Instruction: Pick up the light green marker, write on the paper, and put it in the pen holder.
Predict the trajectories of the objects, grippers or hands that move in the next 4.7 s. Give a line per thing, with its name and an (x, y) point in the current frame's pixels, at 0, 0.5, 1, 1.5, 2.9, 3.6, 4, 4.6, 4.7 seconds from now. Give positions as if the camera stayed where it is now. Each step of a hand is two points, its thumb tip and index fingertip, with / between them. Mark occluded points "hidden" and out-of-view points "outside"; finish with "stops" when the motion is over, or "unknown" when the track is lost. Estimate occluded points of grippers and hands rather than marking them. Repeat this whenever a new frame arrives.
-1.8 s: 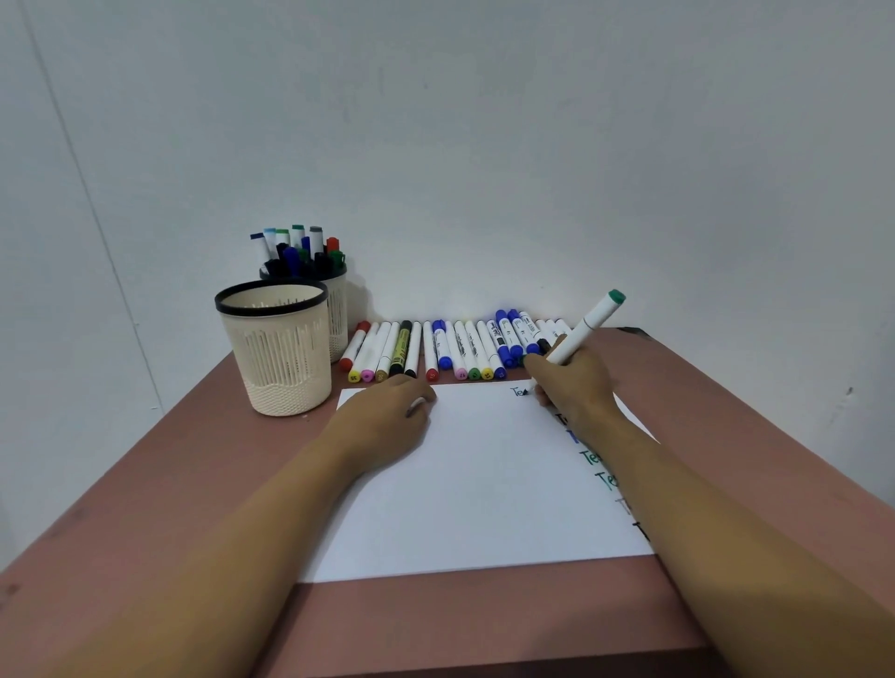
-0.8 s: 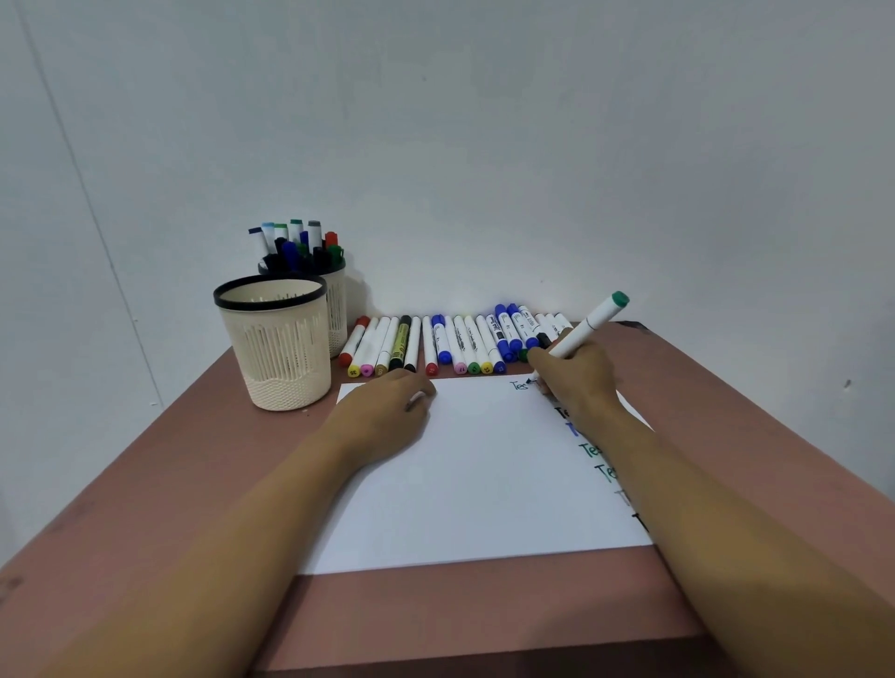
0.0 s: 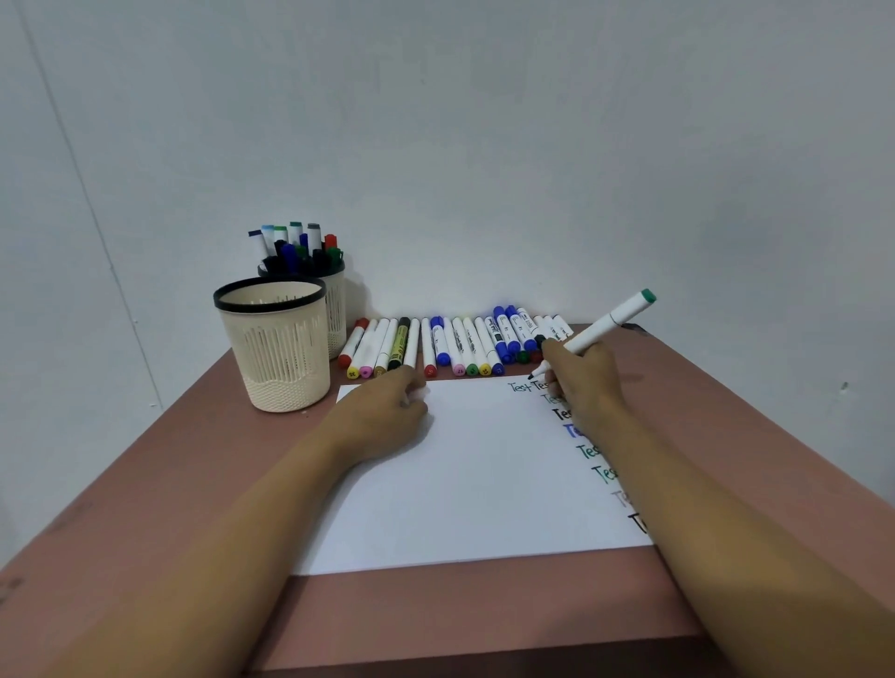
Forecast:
white marker with green ends: (593, 334) (590, 328) (546, 322) (509, 341) (400, 332) (263, 210) (266, 255) (229, 281) (222, 287)
left hand: (420, 394)/(427, 381) (408, 388)/(416, 383) (451, 390)/(440, 374) (464, 384)/(463, 368) (392, 306)/(386, 297) (238, 168)/(202, 142) (275, 218)/(252, 185) (344, 237)/(338, 207) (392, 289)/(392, 269)
right hand: (546, 351)/(548, 360) (541, 348)/(537, 348) (492, 336)/(497, 344) (461, 353)/(463, 368) (497, 371)/(492, 376) (491, 379)/(486, 377) stops

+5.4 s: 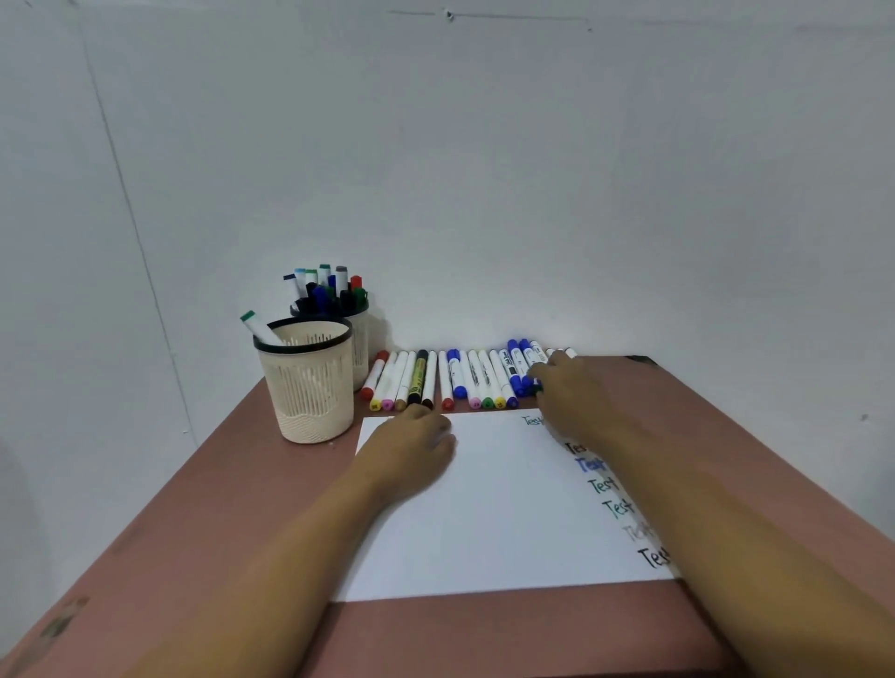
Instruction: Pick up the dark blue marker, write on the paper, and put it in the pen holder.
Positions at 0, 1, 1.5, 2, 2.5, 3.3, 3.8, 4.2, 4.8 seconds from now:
white marker with dark blue cap: (531, 356) (487, 360) (480, 417) (485, 435) (491, 441) (477, 422) (469, 427) (459, 425) (504, 398)
left hand: (450, 428)/(443, 431) (457, 401)/(448, 355) (461, 414)/(454, 404) (477, 444)/(470, 419) (473, 448)/(463, 446) (452, 379)/(434, 417) (441, 386)/(430, 432) (447, 398)/(431, 427) (409, 378)/(409, 398)
right hand: (548, 382)/(535, 371) (528, 352)/(514, 340) (484, 422)/(485, 415) (466, 439)/(476, 433) (467, 444)/(478, 443) (453, 420)/(463, 420) (438, 425)/(442, 440) (433, 427)/(443, 427) (476, 394)/(497, 401)

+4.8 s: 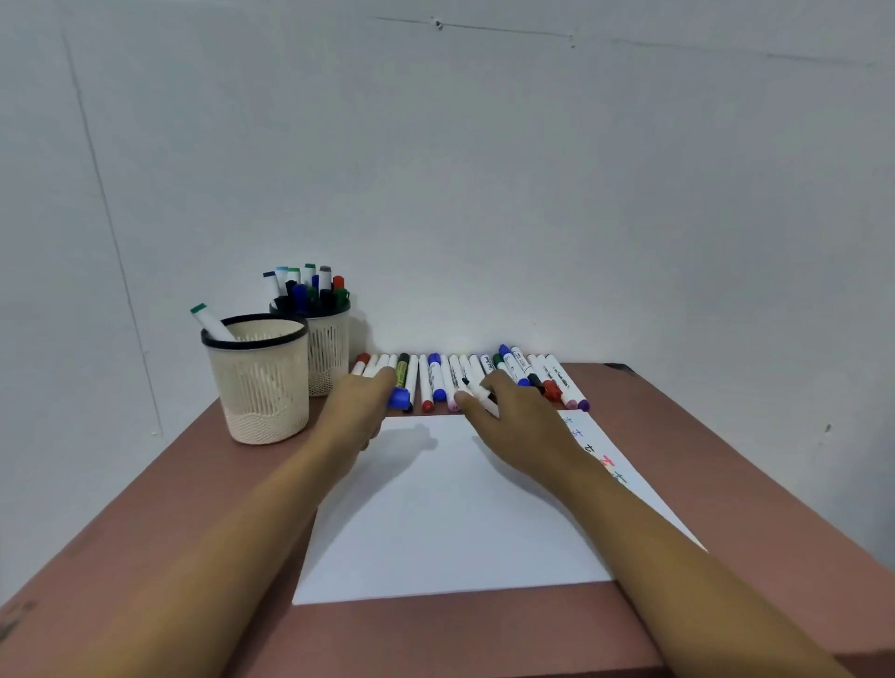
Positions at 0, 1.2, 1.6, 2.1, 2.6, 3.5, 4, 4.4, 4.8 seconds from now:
white marker with dark blue cap: (484, 400) (554, 384) (548, 386) (547, 384) (551, 384) (562, 382) (562, 380) (567, 380) (577, 364)
left hand: (390, 379)/(388, 398) (427, 421)/(403, 433) (427, 423)/(402, 433) (426, 423)/(402, 435) (427, 423)/(402, 435) (428, 422)/(403, 434) (428, 422)/(403, 432) (422, 415)/(400, 427) (419, 386)/(405, 392)
right hand: (456, 395)/(477, 402) (524, 396)/(529, 401) (516, 403)/(524, 407) (519, 402)/(526, 410) (523, 402)/(529, 408) (532, 396)/(540, 405) (534, 394)/(544, 406) (537, 394)/(546, 404) (546, 367)/(542, 387)

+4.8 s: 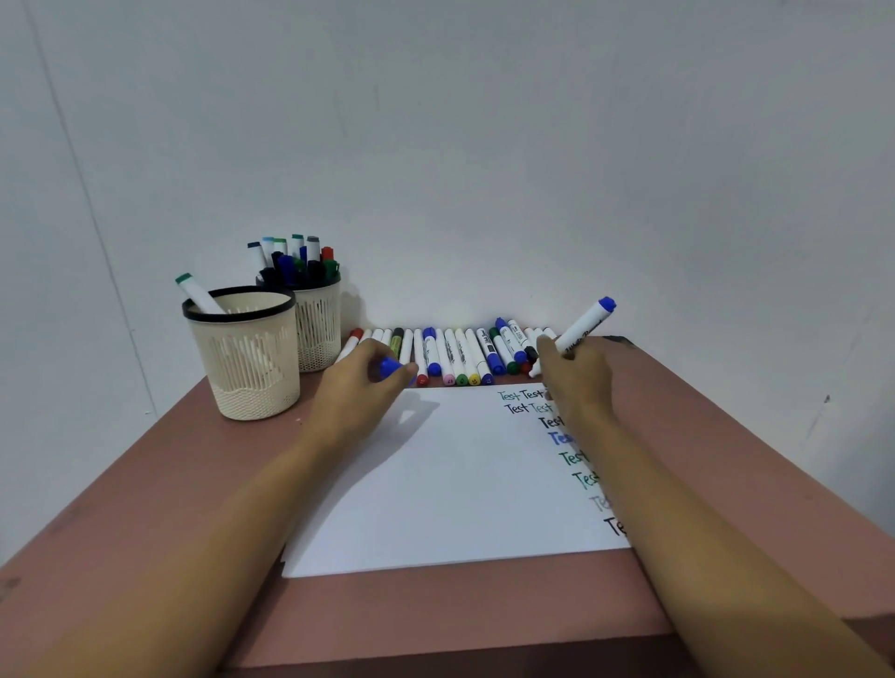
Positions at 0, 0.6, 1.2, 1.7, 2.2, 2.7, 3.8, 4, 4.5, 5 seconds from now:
white marker with dark blue cap: (575, 334) (517, 337) (503, 350) (509, 352) (491, 343) (361, 293) (245, 302) stops
cream pen holder with black rim: (246, 354) (246, 354) (246, 354) (246, 354) (246, 354) (246, 354) (246, 354) (246, 354) (274, 354) (264, 354)
left hand: (411, 358)/(397, 364) (433, 359)/(442, 364) (448, 349)/(442, 394) (442, 361)/(434, 388) (445, 346)/(445, 373) (357, 251)/(342, 237) (270, 277)/(227, 251) (286, 308)/(185, 276) (308, 317)/(221, 291) (372, 330)/(347, 283)
right hand: (543, 337)/(539, 359) (476, 330)/(480, 348) (500, 315)/(487, 365) (497, 330)/(511, 358) (494, 312)/(492, 339) (484, 387)/(486, 393) stops

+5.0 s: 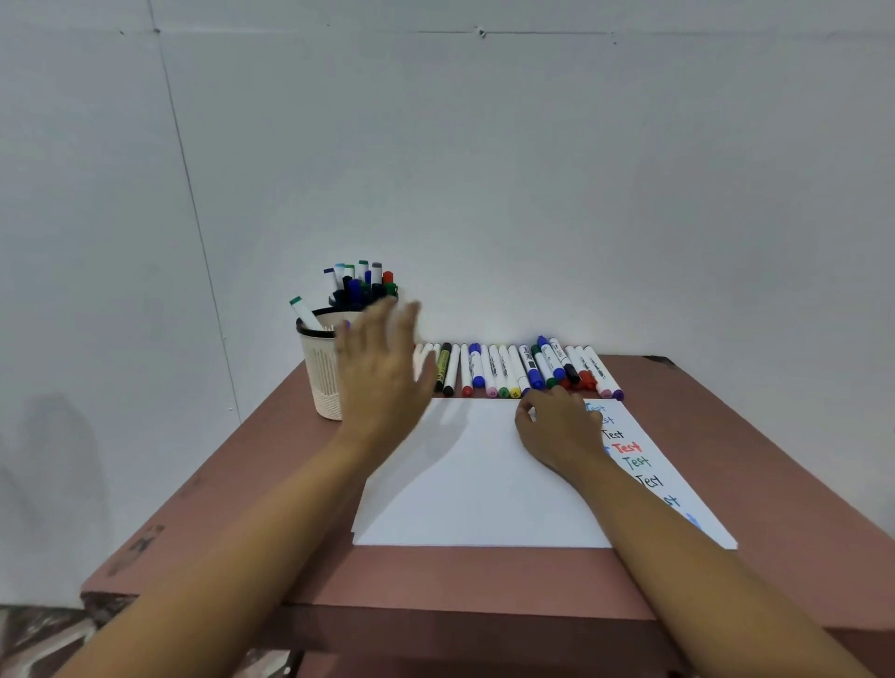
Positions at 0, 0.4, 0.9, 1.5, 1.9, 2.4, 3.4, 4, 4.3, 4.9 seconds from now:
dark blue whiteboard marker: (477, 366) (477, 366) (477, 366) (469, 354) (496, 327) (533, 380) (524, 380) (614, 374) (594, 377) (594, 380)
left hand: (427, 346)/(407, 306) (491, 422)/(468, 410) (487, 424)/(467, 424) (488, 426)/(472, 414) (467, 385)/(464, 359) (511, 392)/(500, 385) (520, 400)/(517, 396) (469, 419)/(475, 408) (478, 422)/(478, 413) (477, 423)/(478, 413)
right hand: (524, 402)/(524, 401) (515, 404)/(521, 398) (493, 374)/(489, 367) (489, 365)/(490, 367) (534, 319)/(520, 318) (511, 355)/(518, 384) (536, 336)/(533, 366) (582, 387)/(582, 391) (565, 398)/(575, 402) (565, 396)/(576, 401)

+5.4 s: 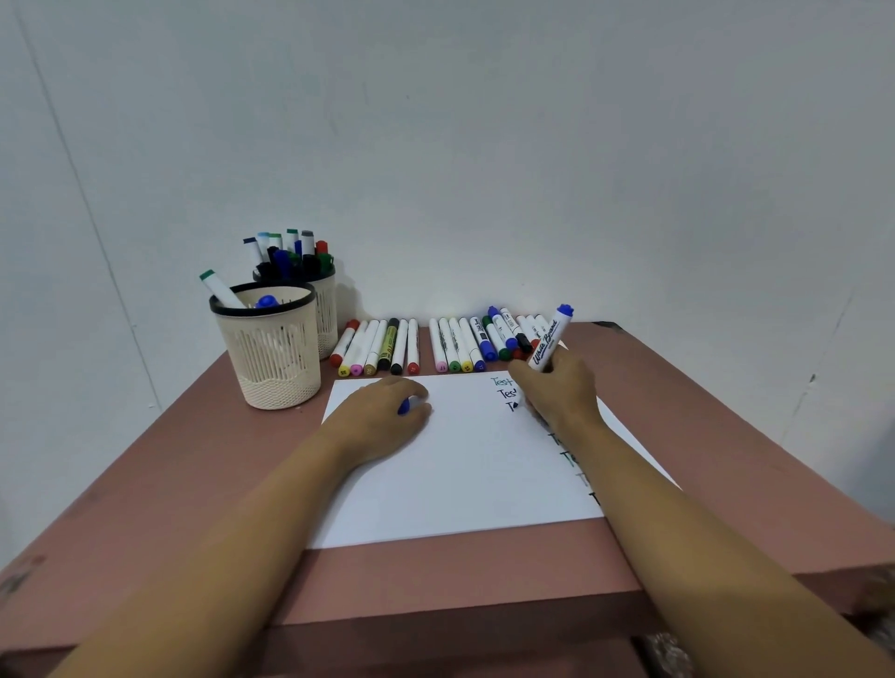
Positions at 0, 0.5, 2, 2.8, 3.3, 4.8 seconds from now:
dark blue whiteboard marker: (547, 345) (552, 342) (556, 343) (548, 324) (512, 335) (426, 358)
left hand: (429, 401)/(428, 390) (427, 401)/(428, 391) (427, 401)/(429, 390) (429, 366)/(421, 367) (447, 381)/(428, 359) (412, 335)/(410, 340)
right hand: (518, 365)/(534, 372) (523, 364)/(540, 374) (526, 361)/(537, 370) (514, 324)/(513, 345) (472, 335)/(474, 352) (522, 341)/(506, 351)

